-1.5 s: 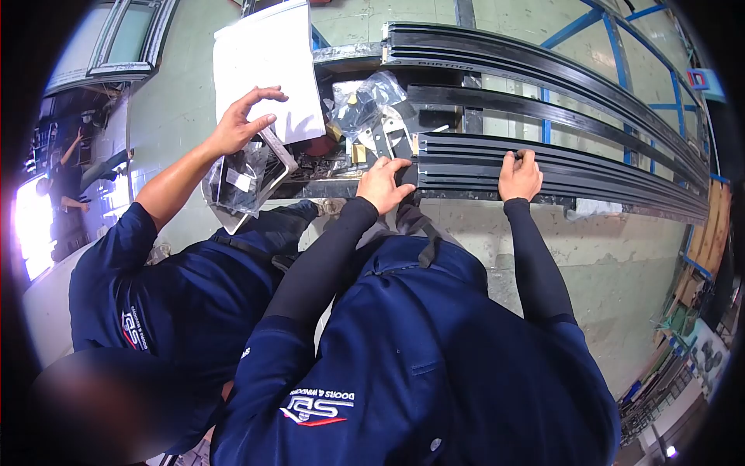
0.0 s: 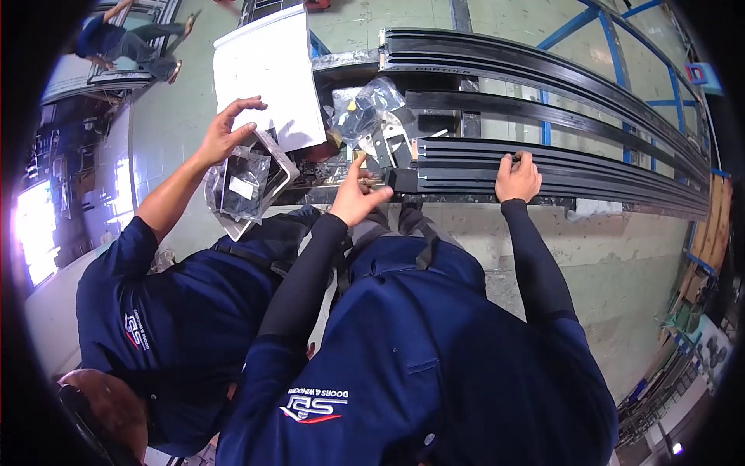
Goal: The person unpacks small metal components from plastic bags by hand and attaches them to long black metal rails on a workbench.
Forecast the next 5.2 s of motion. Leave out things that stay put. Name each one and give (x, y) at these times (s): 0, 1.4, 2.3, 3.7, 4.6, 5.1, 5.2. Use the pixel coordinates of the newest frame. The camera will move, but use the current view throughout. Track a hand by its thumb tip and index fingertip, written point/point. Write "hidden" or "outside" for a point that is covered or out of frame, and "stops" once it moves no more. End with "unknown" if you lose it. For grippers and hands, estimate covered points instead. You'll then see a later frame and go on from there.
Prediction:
black foam pad: (400, 179) (384, 187) (387, 205) (385, 206) (324, 234) (353, 122) (340, 127)
crumpled clear plastic bag: (368, 107) (368, 107) (368, 107) (368, 107) (368, 107) (355, 112) (349, 110)
left hand: (387, 186)/(368, 156) (382, 193)/(363, 153) (379, 220)/(378, 195) (381, 242)/(362, 189) (313, 239)/(315, 230) (301, 242)/(301, 233) (303, 242)/(304, 233)
right hand: (508, 156)/(516, 156) (415, 185)/(420, 169) (414, 227)/(413, 207) (394, 208)/(393, 193) (319, 221)/(323, 214) (351, 100)/(361, 103) (344, 111)/(357, 108)

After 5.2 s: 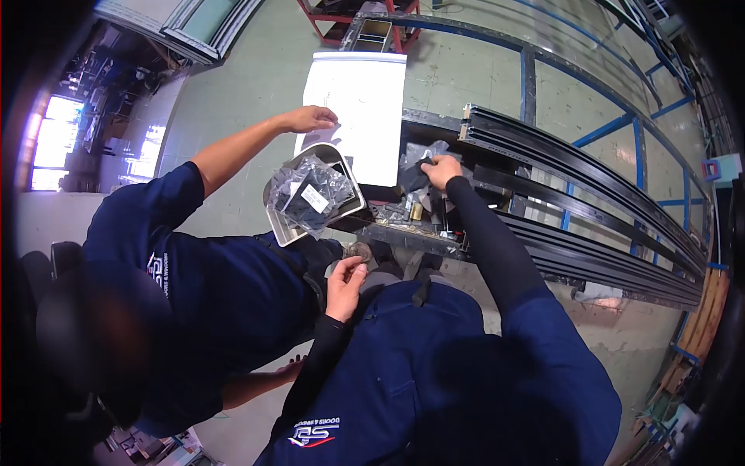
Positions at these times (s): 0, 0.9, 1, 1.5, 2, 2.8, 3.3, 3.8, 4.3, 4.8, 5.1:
black foam pad: (413, 177) (474, 305) (472, 305) (483, 276) (459, 282) (448, 245) (445, 240) (441, 236) (436, 203) hidden hidden
crumpled clear plastic bag: (426, 164) (439, 263) (437, 265) (439, 246) (440, 238) (443, 240) (441, 239) (430, 236) (448, 202) (429, 165) (429, 165)
left hand: (362, 266)/(362, 259) (433, 263)/(438, 248) (432, 261)/(441, 253) (431, 244)/(433, 248) (441, 245)/(439, 248) (459, 267)/(453, 265) (447, 252)/(436, 259) (438, 242)/(427, 254) (399, 230)/(380, 203) (292, 220)/(289, 222) (294, 224)/(297, 214)
right hand: (422, 164)/(432, 165) (472, 290)/(467, 281) (469, 290)/(467, 283) (478, 261)/(464, 250) (458, 266)/(455, 258) (460, 252)/(456, 238) (454, 260)/(457, 237) (458, 244)/(462, 240) (452, 201)/(455, 206) (338, 183)/(351, 168) (333, 186)/(335, 188)

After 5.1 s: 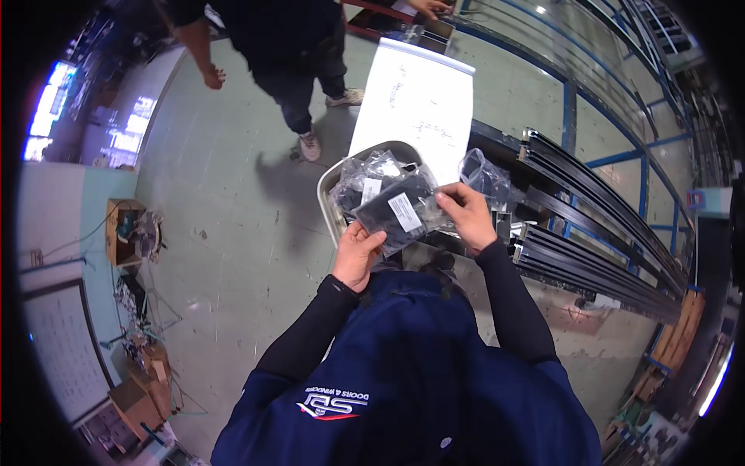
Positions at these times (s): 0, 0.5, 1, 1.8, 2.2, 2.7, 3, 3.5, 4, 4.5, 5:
labelled plastic bag of black pads: (399, 212) (466, 212) (468, 236) (448, 254) (453, 256) (451, 255) (440, 241) (450, 238) (491, 212) stops
long flat black strip: (605, 233) (605, 233) (605, 233) (605, 233) (605, 233) (605, 233) (605, 233) (605, 233) (605, 233) (605, 233) (605, 263)
left hand: (383, 230)/(379, 218) (451, 205)/(460, 196) (482, 223)/(485, 208) (467, 234)/(461, 240) (473, 241)/(467, 243) (469, 235)/(467, 235) (459, 213)/(459, 214) (478, 235)/(476, 219) (543, 229)/(543, 201) (601, 238)/(613, 221) (613, 266)/(617, 246)
right hand: (439, 196)/(435, 196) (507, 218)/(500, 215) (495, 226)/(493, 226) (478, 239)/(477, 247) (480, 246)/(475, 245) (486, 254)/(483, 245) (470, 262)/(476, 248) (482, 262)/(496, 249) (550, 278)/(556, 273) (636, 270)/(643, 266) (644, 276)/(650, 263)

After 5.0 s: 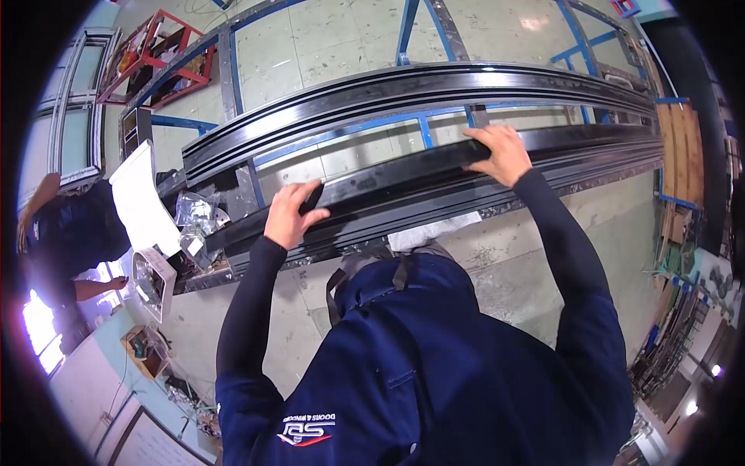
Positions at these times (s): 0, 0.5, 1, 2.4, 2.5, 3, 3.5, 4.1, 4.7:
long flat black strip: (425, 167) (459, 201) (446, 197) (435, 200) (435, 200) (437, 199) (420, 200) (406, 191) (406, 189)
left hand: (328, 215)/(318, 182) (316, 254)/(303, 225) (333, 246)/(325, 220) (354, 232)/(350, 230) (354, 233)/(351, 231) (356, 229)/(331, 188) (357, 233)/(343, 210) (300, 248)/(280, 225) (284, 241)/(278, 231)
right hand: (470, 166)/(467, 136) (476, 218)/(473, 181) (466, 211)/(466, 186) (468, 202)/(469, 199) (469, 202)/(469, 198) (469, 197)/(474, 155) (461, 209)/(459, 191) (462, 201)/(464, 198) (408, 205)/(408, 193)

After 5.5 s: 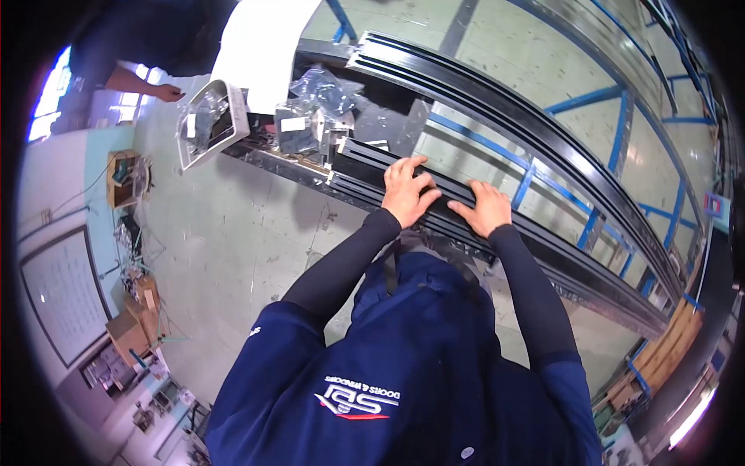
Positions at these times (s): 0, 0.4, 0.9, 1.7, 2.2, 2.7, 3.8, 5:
long flat black strip: (526, 231) (515, 228) (471, 202) (473, 184) (476, 193) (484, 196) (480, 193) (483, 190)
left hand: (434, 193)/(427, 181) (342, 165)/(332, 160) (342, 165)/(333, 158) (344, 166)/(344, 158) (342, 169)/(339, 161) (345, 169)/(343, 162) (344, 163)/(335, 145) (345, 160)/(337, 152)
right hand: (451, 206)/(470, 185) (434, 202)/(451, 177) (349, 162)/(368, 144) (352, 161)/(364, 141) (356, 170)/(367, 140) (359, 169)/(371, 141) (368, 165)/(377, 164) (367, 164)/(376, 161)

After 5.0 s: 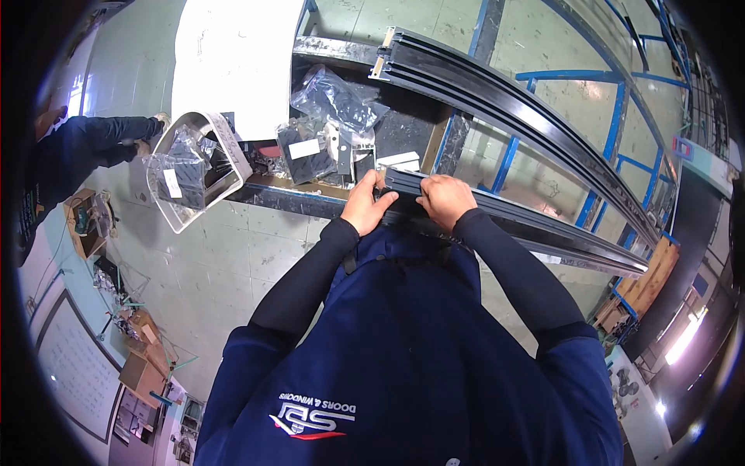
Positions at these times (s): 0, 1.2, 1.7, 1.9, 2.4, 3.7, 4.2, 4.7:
long flat black strip: (541, 231) (539, 235) (534, 232) (537, 231) (538, 232) (543, 239) (566, 250) (602, 267)
left hand: (393, 195)/(379, 186) (391, 194)/(380, 184) (391, 203)/(382, 182) (394, 203)/(381, 181) (406, 191)/(385, 184) (387, 195)/(374, 177) (414, 203)/(405, 184) (557, 259)/(572, 242)
right hand: (421, 200)/(429, 194) (446, 215)/(464, 183) (456, 212)/(473, 186) (457, 211)/(472, 186) (427, 202)/(436, 176) (496, 219)/(520, 204) (525, 236)/(545, 233) (531, 331)/(534, 330)

